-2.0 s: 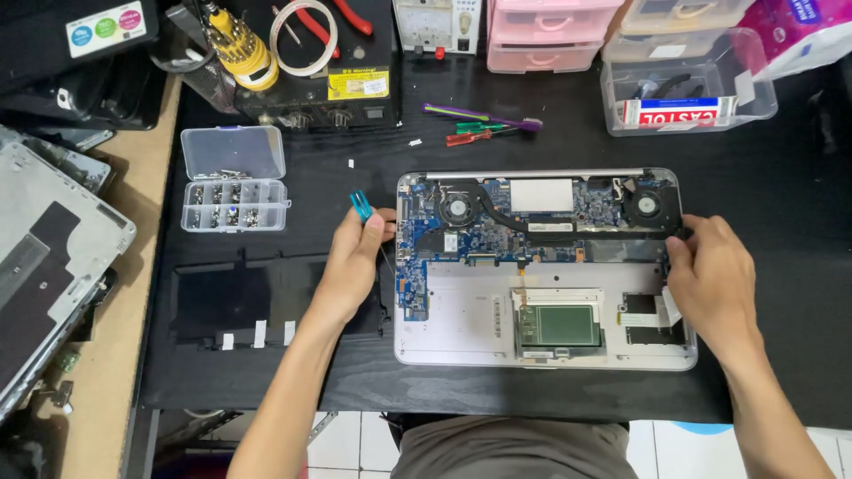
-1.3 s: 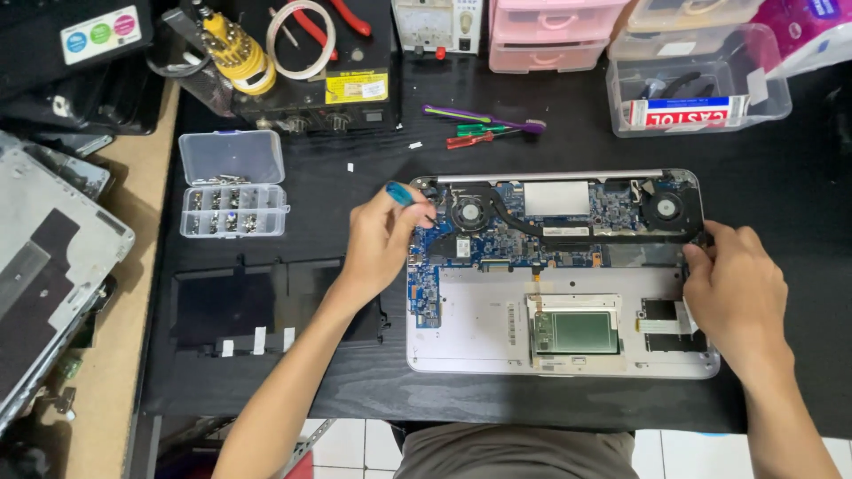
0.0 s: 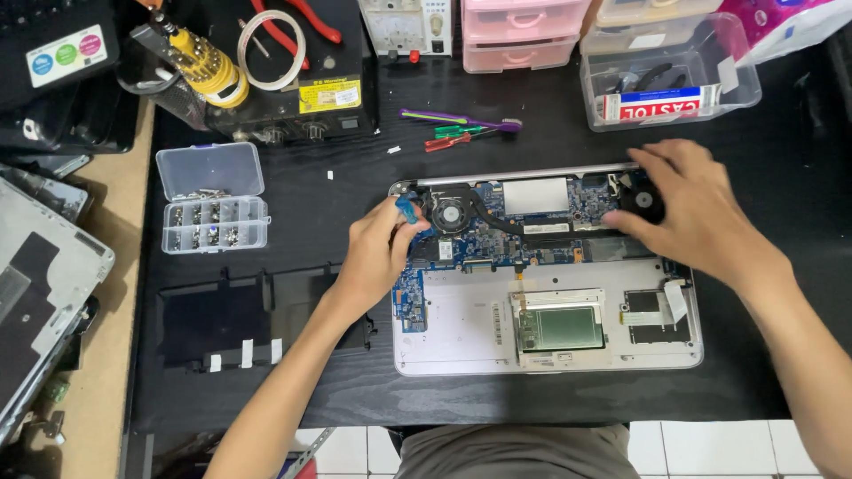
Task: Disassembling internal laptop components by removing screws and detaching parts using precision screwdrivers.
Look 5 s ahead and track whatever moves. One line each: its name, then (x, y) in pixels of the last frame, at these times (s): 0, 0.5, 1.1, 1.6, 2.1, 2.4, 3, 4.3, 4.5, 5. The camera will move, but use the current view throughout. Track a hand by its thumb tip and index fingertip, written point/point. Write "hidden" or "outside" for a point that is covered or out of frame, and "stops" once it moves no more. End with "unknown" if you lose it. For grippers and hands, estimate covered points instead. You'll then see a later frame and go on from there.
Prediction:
opened silver laptop: (546, 270) (542, 277) (537, 278) (540, 261) (539, 267) (547, 264) (560, 232) (553, 240) stops
blue-handled screwdriver: (409, 213) (408, 224) (357, 217) (352, 201) (352, 202) (352, 204) (341, 215) (434, 379) (443, 381) (481, 408)
left hand: (419, 221)/(408, 235) (421, 226)/(422, 225) (372, 229)/(374, 216) (367, 210)/(384, 217) (364, 206)/(386, 211) (362, 210)/(374, 220) (357, 229)/(368, 242) (431, 377)/(419, 384) (424, 376)/(425, 378) (467, 388)/(460, 390)
right hand: (607, 220)/(630, 152) (615, 242)/(622, 162) (686, 270)/(680, 261) (685, 246)/(683, 233) (687, 242)/(684, 250) (695, 245)/(687, 234) (723, 180)/(705, 190) (690, 172)/(724, 170) (691, 171)/(709, 171) (506, 352)/(516, 348)

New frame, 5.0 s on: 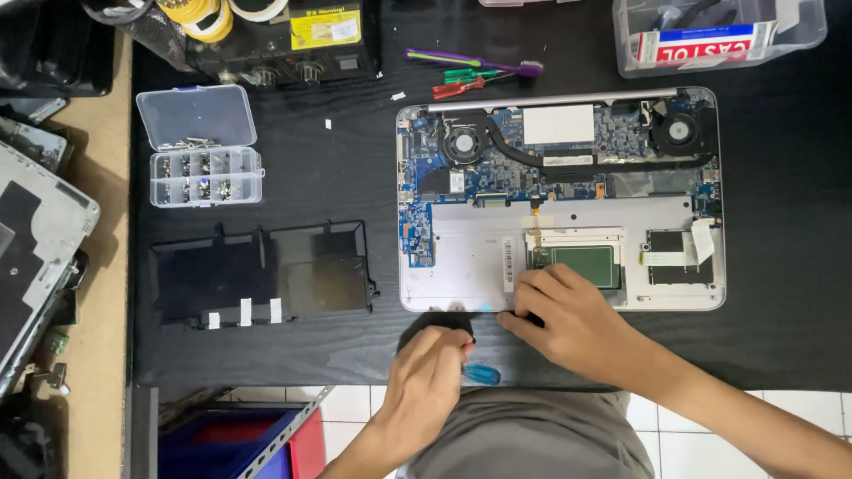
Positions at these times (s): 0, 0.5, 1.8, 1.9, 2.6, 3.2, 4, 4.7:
blue-handled screwdriver: (474, 373) (464, 350) (509, 352) (521, 346) (308, 269) (260, 251) (380, 224) (312, 242)
left hand: (461, 353)/(453, 355) (424, 356)/(444, 346) (499, 324)/(493, 322) (508, 317)/(503, 315) (319, 271)/(331, 270) (305, 249)/(275, 281) (387, 246)/(390, 261) (321, 257)/(368, 265)
right hand: (502, 317)/(513, 314) (510, 315)/(512, 312) (527, 294)/(536, 288) (527, 291)/(538, 287) (582, 194)/(576, 179) (593, 125)/(580, 87) (718, 192)/(711, 178) (731, 199)/(723, 163)

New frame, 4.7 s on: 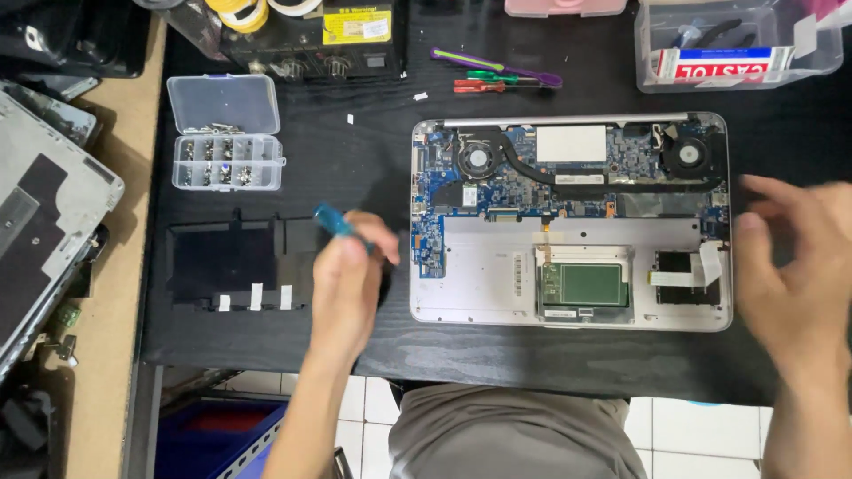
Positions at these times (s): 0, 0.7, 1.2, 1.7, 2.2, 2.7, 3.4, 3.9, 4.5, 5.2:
blue-handled screwdriver: (343, 229) (418, 232) (427, 238) (444, 243) (440, 247) (436, 251) hidden hidden hidden (522, 191)
left hand: (353, 243)/(394, 256) (432, 235)/(433, 236) (444, 243)/(443, 244) (463, 248)/(441, 259) (441, 248)/(448, 264) (449, 245)/(451, 264) (450, 241)/(454, 258) (463, 247)/(467, 262) (450, 243)/(454, 250) (455, 127)/(450, 124)
right hand: (754, 218)/(748, 182) (496, 296)/(488, 275) (497, 294)/(487, 275) (455, 267)/(435, 216) (445, 231)/(426, 261) (449, 238)/(421, 242) (436, 253)/(416, 244) (448, 246)/(431, 259) (448, 224)/(416, 236) (546, 174)/(526, 171)

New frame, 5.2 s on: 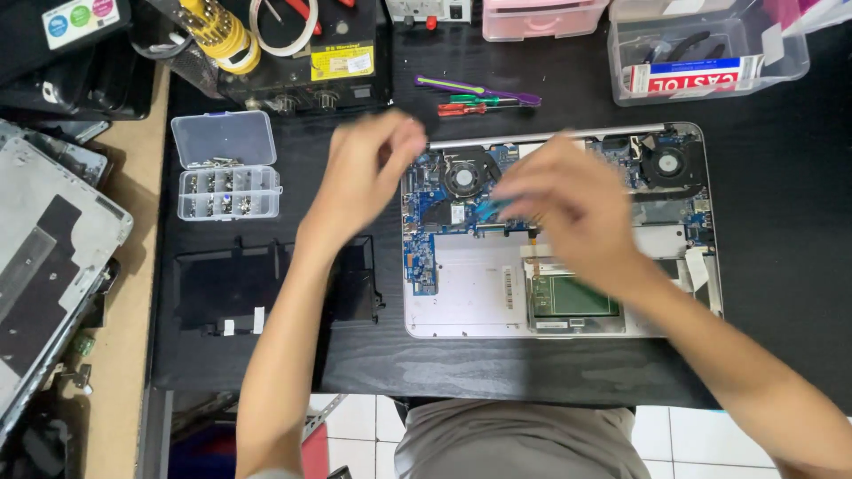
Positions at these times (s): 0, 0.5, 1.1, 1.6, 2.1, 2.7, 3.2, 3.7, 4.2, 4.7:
blue-handled screwdriver: (490, 209) (586, 117) (516, 129) (521, 128) (529, 129) hidden hidden (547, 119) (547, 119) (558, 119)
red-handled screwdriver: (470, 109) (447, 113) (438, 265) (391, 171) (459, 102) (393, 130) (429, 81) (493, 73) (493, 80) (544, 104)
green-handled screwdriver: (481, 100) (481, 100) (481, 100) (481, 100) (483, 103) (441, 126) (469, 130) (531, 129) (576, 142) (623, 111)
purple toothbrush: (478, 90) (478, 90) (478, 90) (478, 90) (478, 90) (433, 114) (472, 91) (515, 51) (517, 61) (489, 65)
left hand: (429, 151)/(424, 148) (432, 121)/(412, 131) (402, 269)/(399, 251) (366, 209)/(401, 190) (475, 118)/(448, 106) (421, 146)/(383, 158) (455, 101)/(461, 51) (450, 72)/(461, 75) (440, 78)/(458, 80) (548, 127)/(537, 119)
right hand: (511, 193)/(492, 190) (600, 125)/(598, 102) (550, 128)/(524, 117) (549, 123)/(526, 115) (560, 123)/(537, 116) (482, 170)/(483, 91) (515, 107)/(502, 129) (594, 108)/(569, 124) (634, 127)/(613, 135) (682, 95)/(663, 116)

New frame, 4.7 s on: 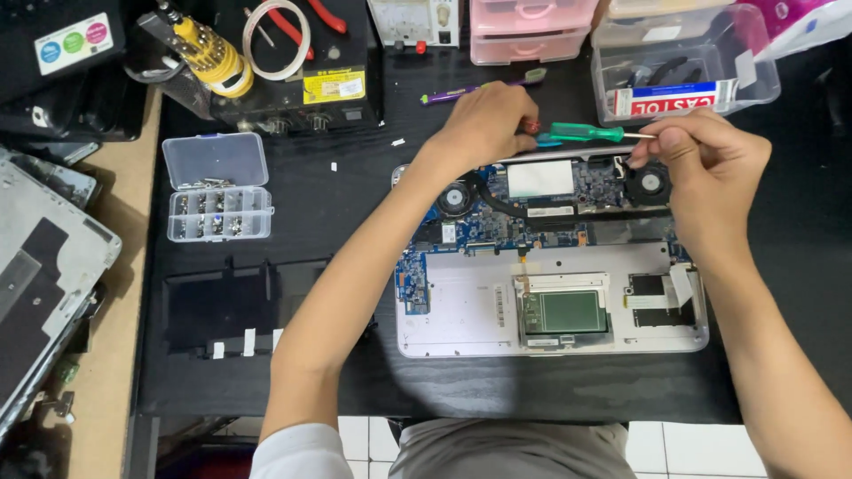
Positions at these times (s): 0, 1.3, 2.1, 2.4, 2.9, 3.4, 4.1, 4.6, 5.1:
blue-handled screwdriver: (542, 141) (498, 101) stops
red-handled screwdriver: (528, 125) (465, 128) stops
green-handled screwdriver: (603, 133) (524, 179) (488, 195) (471, 203) (469, 233) (313, 253) (388, 282) (407, 285) (402, 285)
left hand: (533, 146)/(523, 138) (449, 176)/(485, 138) (430, 199)/(444, 169) (406, 204)/(422, 170) (398, 229)/(412, 195) (315, 260)/(318, 251) (394, 284)/(396, 279) (418, 292)/(418, 287) (413, 287)/(411, 285)
right hand: (658, 119)/(641, 138) (579, 182)/(574, 172) (556, 229)/(548, 213) (586, 241)/(569, 231) (570, 272)/(564, 256) (464, 305)/(460, 309) (478, 319)/(479, 324) stops

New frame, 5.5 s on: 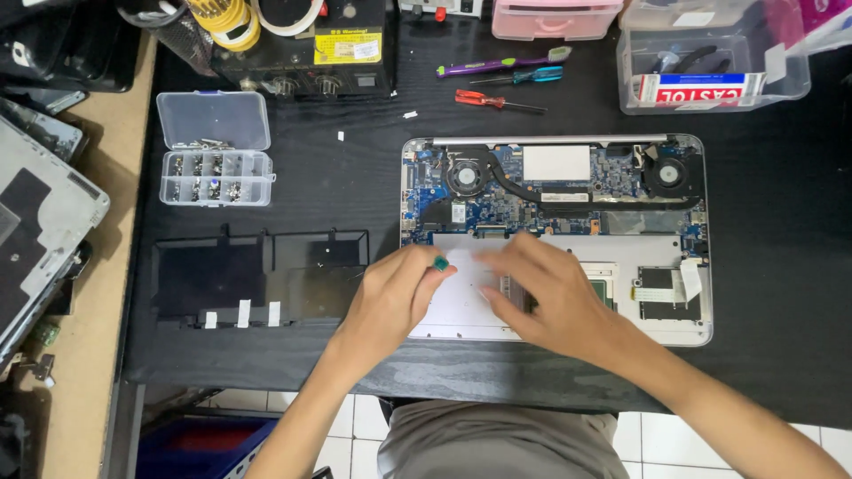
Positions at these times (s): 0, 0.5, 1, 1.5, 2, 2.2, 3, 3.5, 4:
right hand: (486, 287)/(476, 268) (436, 255)/(429, 257) (427, 246)/(423, 253) (426, 253)/(427, 254) (436, 257)/(431, 272) (436, 253)/(428, 271) (437, 256)/(429, 276) (441, 255)/(431, 272) (533, 104)/(524, 86)

